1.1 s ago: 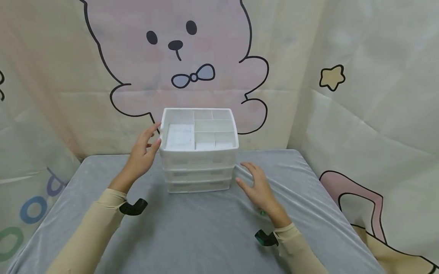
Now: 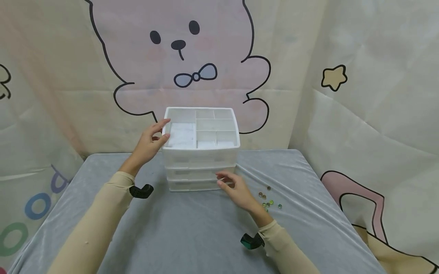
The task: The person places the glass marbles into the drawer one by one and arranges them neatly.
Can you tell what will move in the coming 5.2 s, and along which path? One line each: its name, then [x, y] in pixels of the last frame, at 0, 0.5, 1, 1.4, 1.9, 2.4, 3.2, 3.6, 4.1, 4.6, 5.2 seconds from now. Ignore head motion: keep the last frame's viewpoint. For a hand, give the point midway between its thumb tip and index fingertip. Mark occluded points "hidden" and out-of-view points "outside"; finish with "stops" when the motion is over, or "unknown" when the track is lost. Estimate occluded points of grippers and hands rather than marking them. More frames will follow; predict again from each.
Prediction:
clear plastic drawer: [201, 172] [201, 172] [201, 172] [201, 171] [201, 171] [200, 172] [200, 174] [200, 178] [200, 183] stops
right hand: [220, 179] [208, 175] [202, 165] [203, 164] [203, 167] [202, 170] [204, 177] [206, 184] [205, 191] [204, 196] [204, 196]

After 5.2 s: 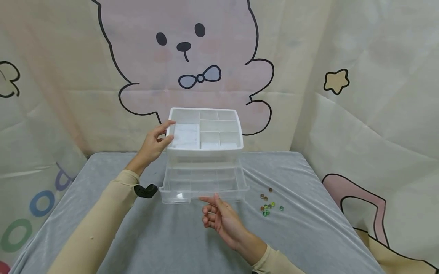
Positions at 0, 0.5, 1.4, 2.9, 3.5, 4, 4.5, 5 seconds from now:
right hand: [208, 196] [209, 198] [215, 218] [256, 196] [273, 185] [276, 182] [274, 184] [274, 190]

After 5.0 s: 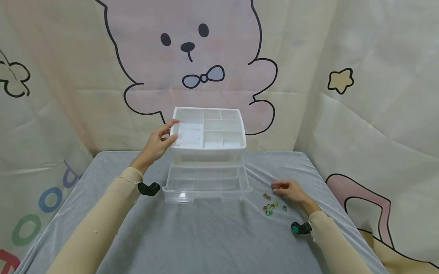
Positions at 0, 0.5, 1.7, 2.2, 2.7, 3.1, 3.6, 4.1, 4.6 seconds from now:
reddish-brown glass marble: [274, 189] [275, 189] [277, 179] [275, 170] [266, 165] [260, 164] [253, 164] [245, 168] [240, 172]
right hand: [276, 189] [277, 191] [279, 181] [275, 170] [267, 166] [261, 165] [255, 166] [248, 170] [242, 173]

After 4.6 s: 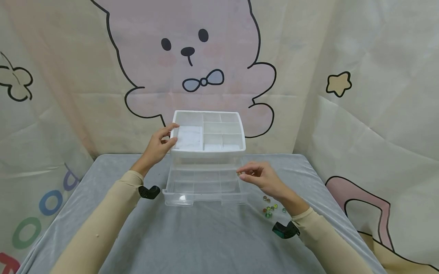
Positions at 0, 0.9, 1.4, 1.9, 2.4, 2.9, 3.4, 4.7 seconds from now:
reddish-brown glass marble: [239, 174] [236, 176] [239, 197] stops
right hand: [241, 175] [239, 177] [240, 177] [250, 172] [259, 173] [267, 180] [275, 189] [286, 211]

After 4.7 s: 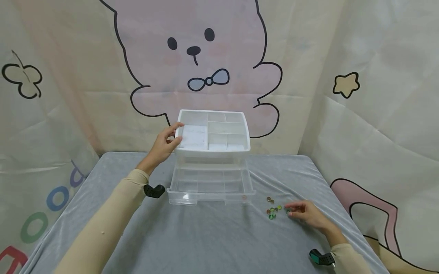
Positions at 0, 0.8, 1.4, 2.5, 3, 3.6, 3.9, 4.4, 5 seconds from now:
teal glass marble: [288, 210] [289, 210] [287, 200] [270, 184] [265, 180] [258, 178] [255, 178] [248, 179] [245, 178]
right hand: [290, 212] [292, 213] [290, 200] [273, 186] [269, 183] [261, 180] [258, 179] [251, 181] [248, 180]

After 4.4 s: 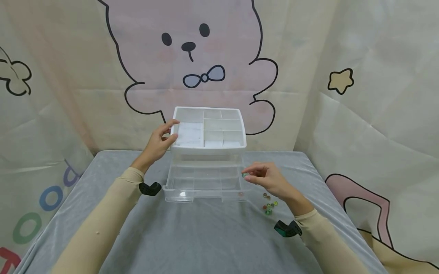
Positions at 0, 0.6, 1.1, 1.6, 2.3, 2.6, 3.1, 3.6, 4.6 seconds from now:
teal glass marble: [244, 175] [241, 175] [240, 173] [239, 174] [241, 188] stops
right hand: [247, 177] [244, 177] [243, 176] [242, 175] [247, 172] [252, 172] [260, 173] [266, 177] [269, 185]

